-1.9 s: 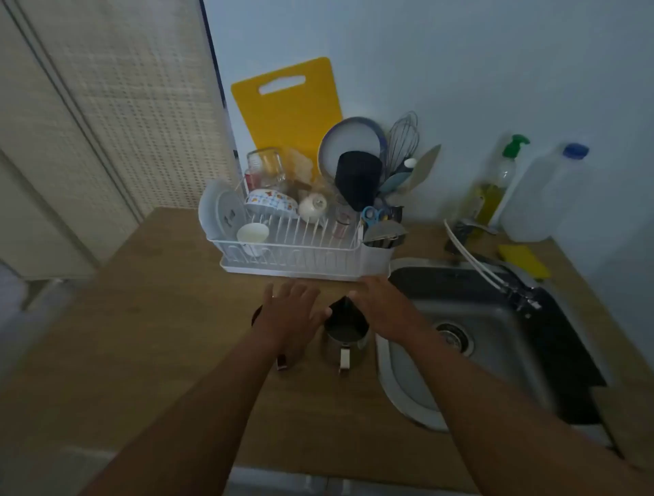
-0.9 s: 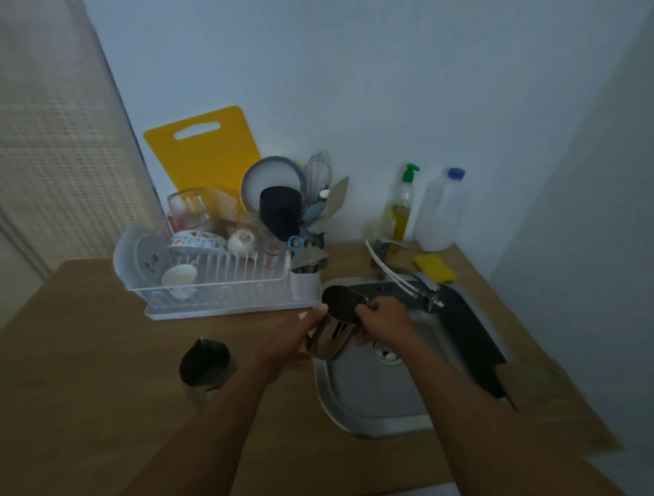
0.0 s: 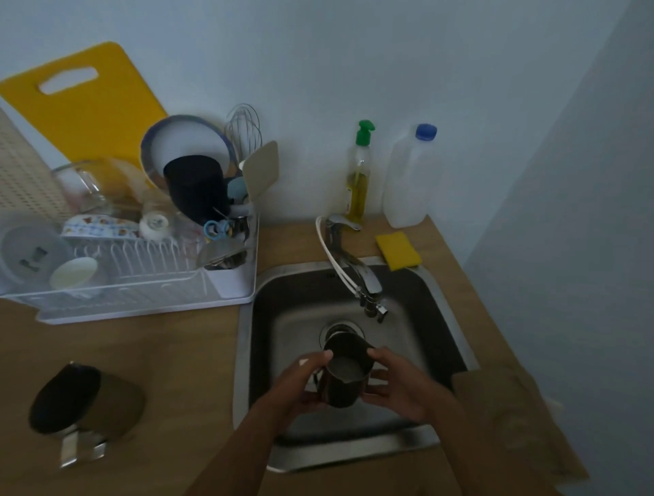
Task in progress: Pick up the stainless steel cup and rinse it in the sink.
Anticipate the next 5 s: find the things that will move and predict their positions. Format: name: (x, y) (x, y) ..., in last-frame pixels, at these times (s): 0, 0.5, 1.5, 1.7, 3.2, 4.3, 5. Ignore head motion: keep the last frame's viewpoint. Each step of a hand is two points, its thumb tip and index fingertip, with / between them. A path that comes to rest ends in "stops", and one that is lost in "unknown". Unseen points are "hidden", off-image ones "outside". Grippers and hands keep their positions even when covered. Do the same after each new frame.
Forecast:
stainless steel cup: (344, 370) (358, 358) (362, 350) (369, 345) (366, 341) (364, 361) (371, 385)
left hand: (333, 353)/(331, 356) (347, 347)/(343, 352) (347, 339)/(347, 343) (355, 334)/(354, 338) (355, 330)/(353, 327) (338, 335)/(350, 349) (350, 363)/(357, 388)
right hand: (364, 356)/(357, 358) (391, 286)/(382, 289) (394, 258)/(388, 263) (379, 321)/(377, 334) (377, 326)/(369, 328) (387, 327)/(374, 342) (384, 354)/(385, 390)

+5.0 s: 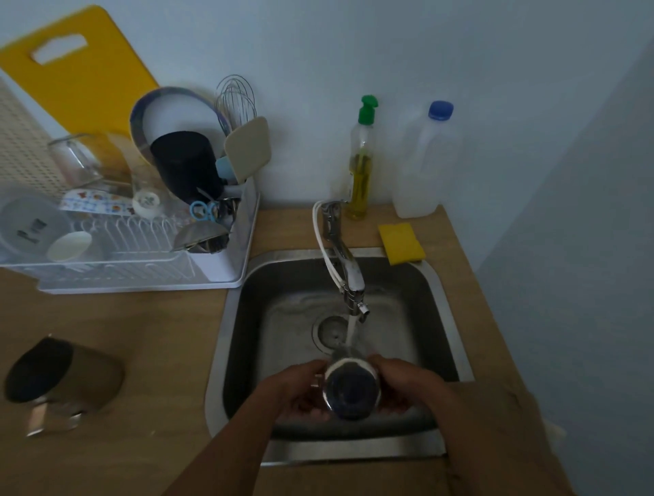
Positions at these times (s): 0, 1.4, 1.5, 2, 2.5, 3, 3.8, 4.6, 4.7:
stainless steel cup: (352, 385) (342, 344) (355, 354) (368, 341) (353, 335) (345, 345) (354, 352) (353, 362) (352, 366)
left hand: (331, 360)/(336, 386) (328, 332)/(335, 330) (341, 342)/(347, 339) (354, 335)/(355, 325) (341, 329)/(345, 325) (332, 338)/(339, 333) (341, 342)/(345, 339) (327, 341)/(338, 352) (325, 348)/(334, 359)
right hand: (370, 353)/(366, 391) (357, 334)/(348, 330) (372, 344)/(361, 337) (378, 326)/(371, 326) (366, 320)/(358, 326) (361, 333)/(353, 333) (367, 332)/(359, 339) (376, 330)/(364, 350) (381, 336)/(365, 359)

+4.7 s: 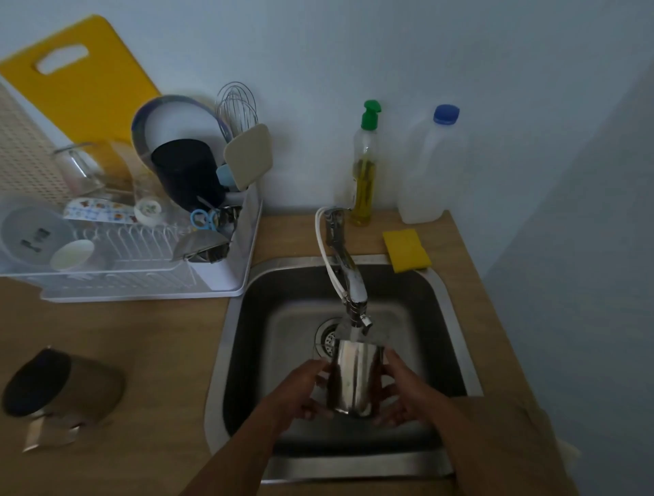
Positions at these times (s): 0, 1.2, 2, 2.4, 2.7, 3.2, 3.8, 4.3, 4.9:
stainless steel cup: (356, 378) (357, 365) (348, 357) (349, 362) (349, 351) (361, 366) (344, 357) (348, 379) (334, 404)
left hand: (327, 360)/(336, 371) (341, 353)/(341, 351) (331, 346)/(341, 343) (333, 354)/(342, 351) (336, 342)/(342, 342) (345, 355)/(354, 349) (332, 348)/(336, 355) (335, 351)/(337, 358) (314, 368)/(317, 403)
right hand: (385, 347)/(369, 370) (373, 351)/(368, 354) (363, 346)/(354, 341) (365, 348)/(356, 352) (365, 336)/(356, 341) (375, 347)/(367, 355) (363, 345)/(354, 353) (371, 340)/(357, 357) (357, 369)/(355, 410)

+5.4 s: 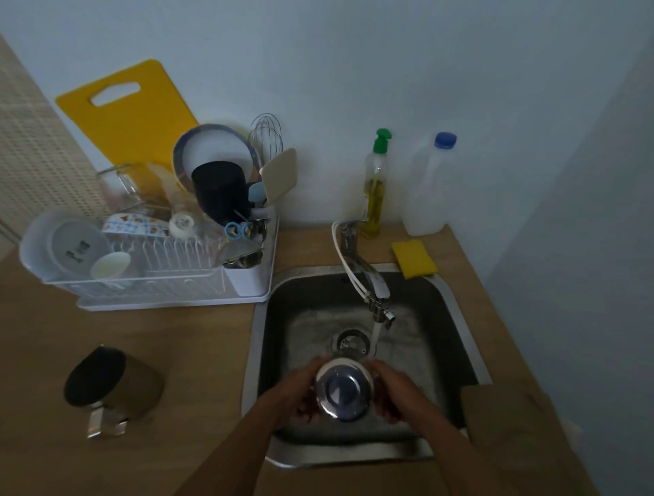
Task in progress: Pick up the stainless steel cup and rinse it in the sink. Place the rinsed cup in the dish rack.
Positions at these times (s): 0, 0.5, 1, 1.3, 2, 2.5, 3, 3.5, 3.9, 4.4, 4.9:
stainless steel cup: (343, 388) (350, 386) (329, 375) (328, 373) (342, 377) (276, 333) (143, 210) (139, 242) (136, 257) (140, 261) (140, 261)
left hand: (327, 353)/(333, 382) (332, 355)/(324, 354) (307, 342)/(315, 365) (319, 359)/(319, 357) (330, 366)/(329, 371) (244, 295)/(274, 334) (127, 233)/(120, 195) (131, 256)/(117, 219) (117, 265)/(118, 250) (72, 294)/(70, 280) (80, 375)/(88, 371)
right hand: (370, 357)/(369, 398) (368, 365)/(354, 380) (339, 356)/(339, 360) (334, 349)/(343, 345) (349, 355)/(344, 362) (244, 329)/(272, 285) (120, 225)/(137, 168) (134, 260)/(137, 209) (124, 274)/(143, 227) (114, 266)/(115, 266) (126, 356)/(112, 363)

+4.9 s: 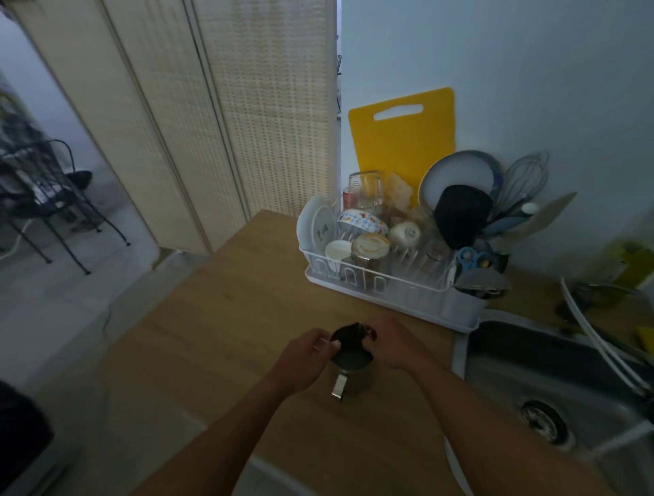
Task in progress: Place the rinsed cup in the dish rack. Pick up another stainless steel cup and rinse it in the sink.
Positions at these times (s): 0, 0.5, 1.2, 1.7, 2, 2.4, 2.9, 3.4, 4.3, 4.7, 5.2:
stainless steel cup: (353, 354) (453, 367) (577, 446) (581, 428) (616, 457) (625, 462) (598, 433) (589, 447) (603, 458) (596, 455) outside
left hand: (337, 339)/(332, 336) (456, 353)/(450, 358) (581, 414)/(580, 420) (587, 410)/(587, 406) (634, 442)/(620, 429) (638, 445)/(635, 437) (607, 417)/(611, 409) (601, 430)/(596, 431) (614, 443)/(612, 437) (609, 430)/(606, 435) (584, 452)/(591, 490)
right hand: (366, 338)/(367, 341) (486, 371)/(483, 368) (630, 451)/(604, 445) (634, 427)/(604, 428) outside/(628, 441) outside/(631, 443) (648, 423)/(612, 427) (646, 439)/(611, 445) (643, 439)/(610, 440) (650, 440)/(609, 437) (644, 477)/outside

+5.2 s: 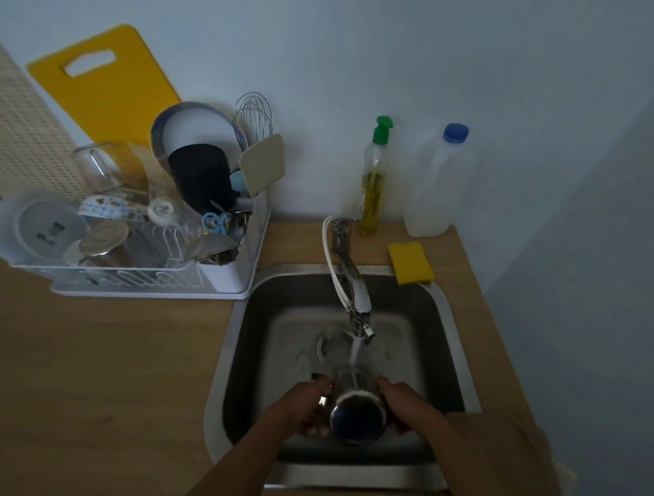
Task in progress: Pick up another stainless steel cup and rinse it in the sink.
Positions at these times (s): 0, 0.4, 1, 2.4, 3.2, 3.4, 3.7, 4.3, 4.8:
stainless steel cup: (357, 406) (357, 398) (359, 368) (351, 372) (342, 346) (358, 370) (339, 349) (340, 376) (354, 388)
left hand: (331, 374)/(335, 405) (343, 386)/(344, 401) (348, 355)/(346, 344) (336, 359)/(341, 357) (329, 340)/(334, 334) (344, 361)/(350, 358) (326, 341)/(332, 335) (328, 362)/(332, 368) (325, 347)/(342, 378)
right hand: (380, 373)/(378, 411) (375, 373)/(368, 402) (375, 361)/(367, 354) (367, 364)/(357, 361) (361, 333)/(349, 342) (374, 361)/(365, 353) (361, 336)/(347, 344) (356, 364)/(350, 366) (377, 350)/(365, 377)

